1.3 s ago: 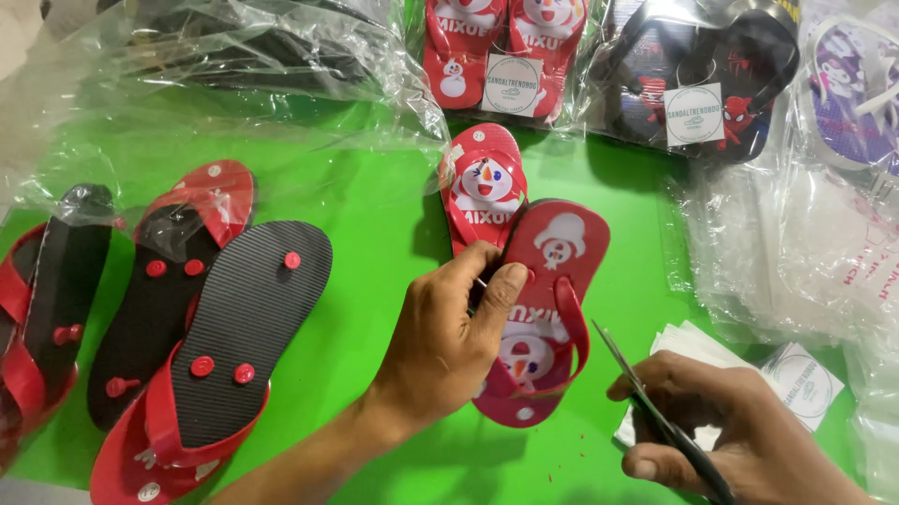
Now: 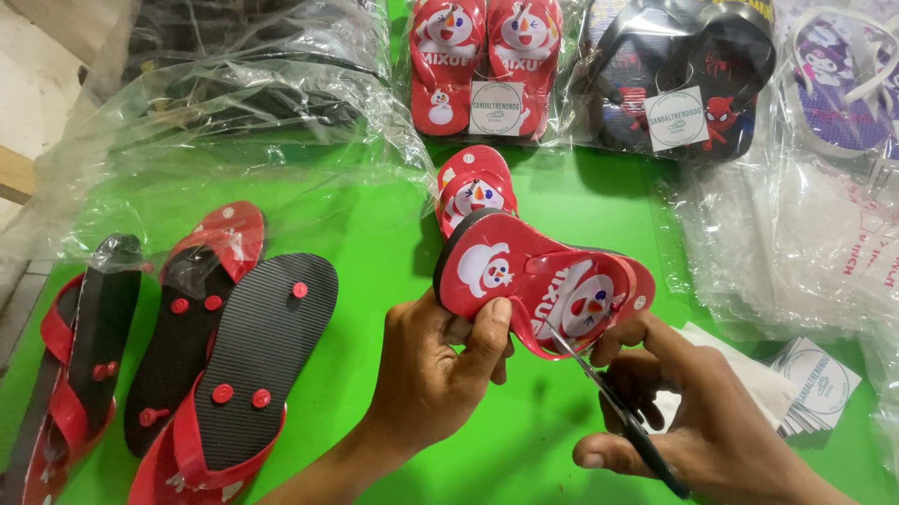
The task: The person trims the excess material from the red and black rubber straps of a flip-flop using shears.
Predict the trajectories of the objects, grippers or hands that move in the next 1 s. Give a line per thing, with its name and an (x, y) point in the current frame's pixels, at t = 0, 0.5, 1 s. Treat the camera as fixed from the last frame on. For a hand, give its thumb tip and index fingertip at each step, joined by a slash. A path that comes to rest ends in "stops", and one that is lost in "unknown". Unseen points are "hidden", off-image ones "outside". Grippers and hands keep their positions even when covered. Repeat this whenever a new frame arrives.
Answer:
red and black snowman flip-flop: (545, 288) (571, 308) (594, 325)
left hand: (507, 308)/(495, 346) (519, 345)/(516, 381) (534, 362)/(532, 382)
right hand: (576, 452)/(600, 378) (584, 461)/(629, 394) (576, 443)/(621, 355)

